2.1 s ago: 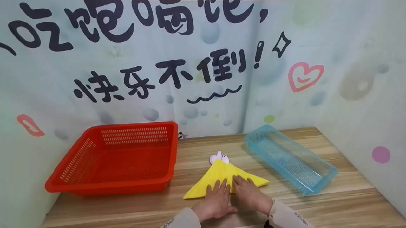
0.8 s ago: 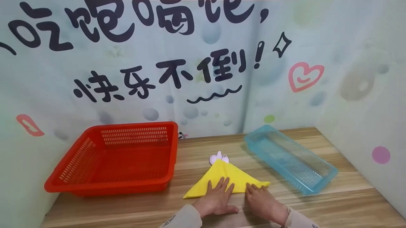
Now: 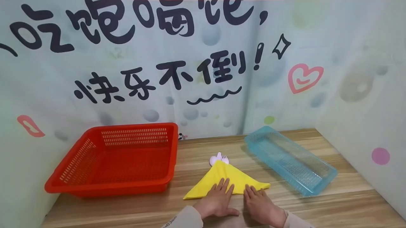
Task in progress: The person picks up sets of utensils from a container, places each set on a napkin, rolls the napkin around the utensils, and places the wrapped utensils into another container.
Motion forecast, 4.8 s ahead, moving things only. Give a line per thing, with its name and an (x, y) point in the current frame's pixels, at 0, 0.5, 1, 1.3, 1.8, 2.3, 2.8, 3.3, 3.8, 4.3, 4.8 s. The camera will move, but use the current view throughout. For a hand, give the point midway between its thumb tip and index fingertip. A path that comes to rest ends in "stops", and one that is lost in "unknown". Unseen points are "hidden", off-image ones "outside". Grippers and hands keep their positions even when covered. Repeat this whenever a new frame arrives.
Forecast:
left hand: (236, 194) (236, 194) (231, 197) (228, 200) (216, 206) (201, 205) (214, 192) (236, 193) stops
right hand: (245, 194) (265, 192) (231, 188) (229, 195) (230, 193) (231, 193) (239, 193) (238, 182) (241, 176) (244, 178) (245, 174)

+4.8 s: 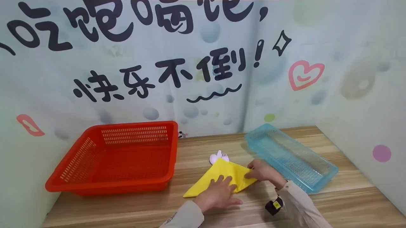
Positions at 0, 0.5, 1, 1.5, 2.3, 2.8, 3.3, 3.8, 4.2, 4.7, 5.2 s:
left hand: (238, 191) (236, 189) (225, 174) (221, 166) (211, 180) (212, 179) (228, 192) (229, 196) unknown
right hand: (245, 171) (236, 168) (224, 169) (220, 177) (229, 184) (229, 186) (230, 187) (234, 191) (229, 190) (226, 192) (226, 189)

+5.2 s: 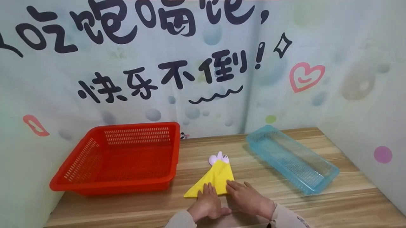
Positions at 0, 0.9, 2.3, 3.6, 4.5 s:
yellow napkin: (218, 177) (218, 175) (218, 174) (224, 171) (223, 175)
left hand: (222, 195) (218, 193) (214, 187) (222, 172) (220, 186)
right hand: (227, 190) (221, 188) (218, 183) unknown

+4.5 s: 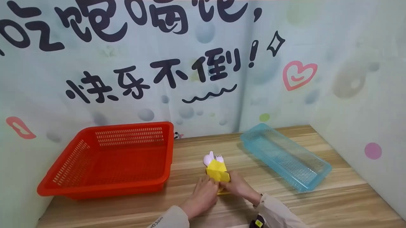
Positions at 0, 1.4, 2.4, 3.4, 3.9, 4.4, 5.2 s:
yellow napkin: (218, 175) (220, 176) (219, 175) (217, 155) (215, 160) (214, 166) (213, 165)
pale pink plastic utensil set: (213, 158) (213, 158) (213, 154) (207, 131) (201, 139) (199, 145) (197, 143)
left hand: (215, 186) (216, 177) (215, 177) (217, 155) (218, 156) (216, 155) (214, 154)
right hand: (219, 178) (225, 175) (220, 177) (226, 160) (228, 165) (227, 171) (227, 168)

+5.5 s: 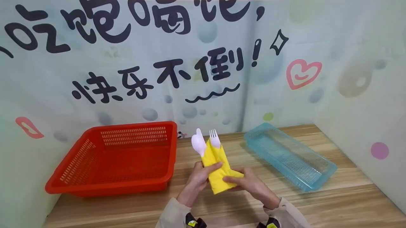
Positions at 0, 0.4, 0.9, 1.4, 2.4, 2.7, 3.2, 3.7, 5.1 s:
yellow napkin: (218, 165) (219, 161) (220, 157) (218, 155) (218, 153) (220, 154) (220, 157) (220, 161) hidden
pale pink plastic utensil set: (205, 141) (211, 137) (211, 131) (206, 130) (205, 127) (209, 128) (212, 131) (213, 136) hidden
left hand: (219, 156) (222, 158) (223, 159) (221, 156) (221, 156) (222, 158) (221, 161) (222, 163) unknown
right hand: (222, 172) (222, 170) (227, 163) (229, 161) (230, 158) (231, 159) (230, 163) (229, 166) unknown

